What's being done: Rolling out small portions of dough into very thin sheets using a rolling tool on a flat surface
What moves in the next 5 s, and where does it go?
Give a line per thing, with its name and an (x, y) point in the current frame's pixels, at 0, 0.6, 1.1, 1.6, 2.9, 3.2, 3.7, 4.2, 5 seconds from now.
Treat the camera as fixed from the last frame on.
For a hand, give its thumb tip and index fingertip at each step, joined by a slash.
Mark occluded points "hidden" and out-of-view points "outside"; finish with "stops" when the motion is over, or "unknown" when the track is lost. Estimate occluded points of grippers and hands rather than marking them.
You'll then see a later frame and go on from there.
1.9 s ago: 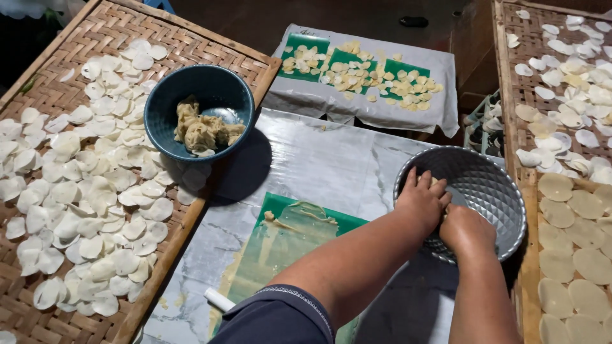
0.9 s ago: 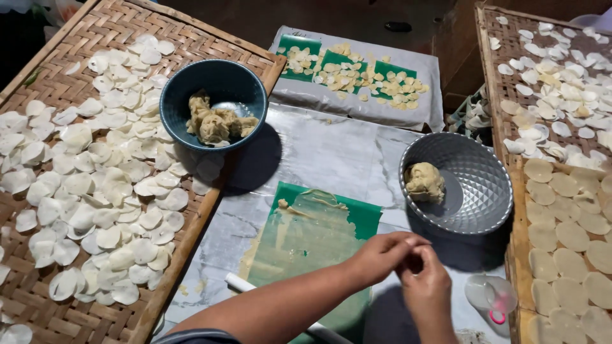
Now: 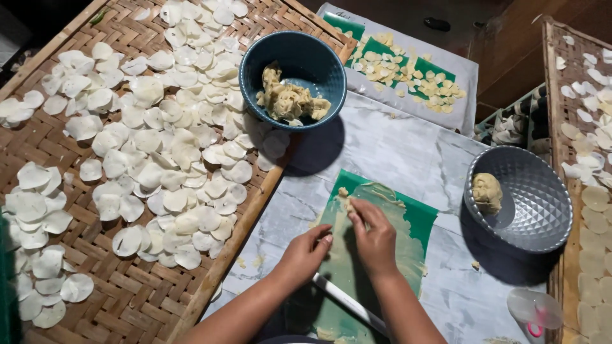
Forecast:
white rolling pin: (342, 298) (342, 298) (342, 305) (383, 213) (363, 195) (362, 197) (367, 183) (372, 186) (354, 196)
small piece of dough: (348, 204) hidden hidden (358, 193) (353, 204) (352, 205) stops
left hand: (329, 241)/(330, 229) (355, 176)/(359, 158) (382, 184)/(373, 153) (355, 172)/(352, 156) (344, 170)/(338, 157) (338, 176)/(335, 160) (344, 151)/(339, 152) (350, 156)/(348, 137) (332, 186)/(328, 167)
right hand: (352, 217)/(352, 202) (357, 221)/(355, 211) (349, 323)/(358, 312) (385, 227)/(382, 207) (368, 194)/(389, 177) (366, 202)/(384, 183) (377, 163)/(388, 155) (384, 201)/(384, 186) (365, 197)/(367, 176)

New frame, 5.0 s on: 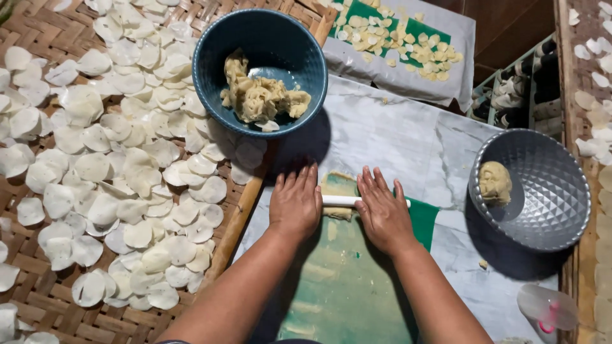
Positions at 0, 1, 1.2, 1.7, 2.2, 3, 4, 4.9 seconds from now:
white rolling pin: (344, 201) (344, 198) (346, 197) (350, 175) (345, 199) (358, 182) (336, 204) (337, 193)
left hand: (318, 189)/(313, 166) (328, 177)/(316, 156) (321, 169)/(320, 142) (319, 181)/(319, 165) (324, 192)/(326, 179) (364, 138)/(358, 114) (319, 198)/(310, 175) (328, 164)/(323, 148)
right hand: (357, 201)/(357, 176) (362, 199)/(375, 170) (365, 210)/(370, 186) (371, 178)/(375, 174) (370, 223)/(370, 202) (383, 170)/(400, 154) (346, 193)/(344, 169) (356, 178)/(370, 154)

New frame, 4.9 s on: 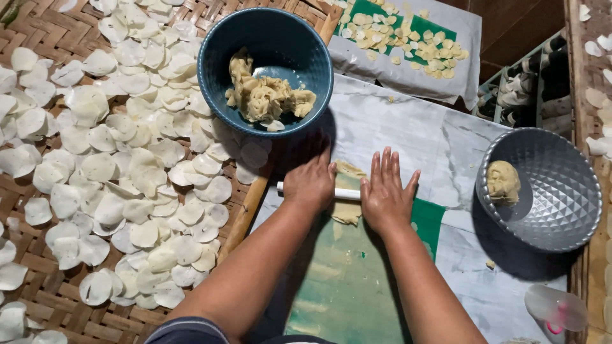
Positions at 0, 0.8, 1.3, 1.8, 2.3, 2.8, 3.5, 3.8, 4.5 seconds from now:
white rolling pin: (343, 194) (343, 201) (353, 180) (342, 211) (367, 199) (363, 200) (343, 207) (346, 209) (337, 234)
left hand: (334, 165)/(328, 149) (334, 201)/(329, 172) (340, 161)/(341, 143) (326, 202)/(335, 190) (382, 167)/(385, 141) (378, 163)/(370, 135) (341, 162)/(339, 137) (344, 169)/(339, 137) (319, 222)/(312, 192)
right hand: (362, 180)/(377, 154) (364, 200)/(378, 178) (366, 182)/(373, 180) (364, 243)/(369, 217) (395, 200)/(412, 179) (376, 227)/(381, 210) (378, 225)/(378, 212) (385, 193)/(401, 175) (373, 238)/(385, 220)

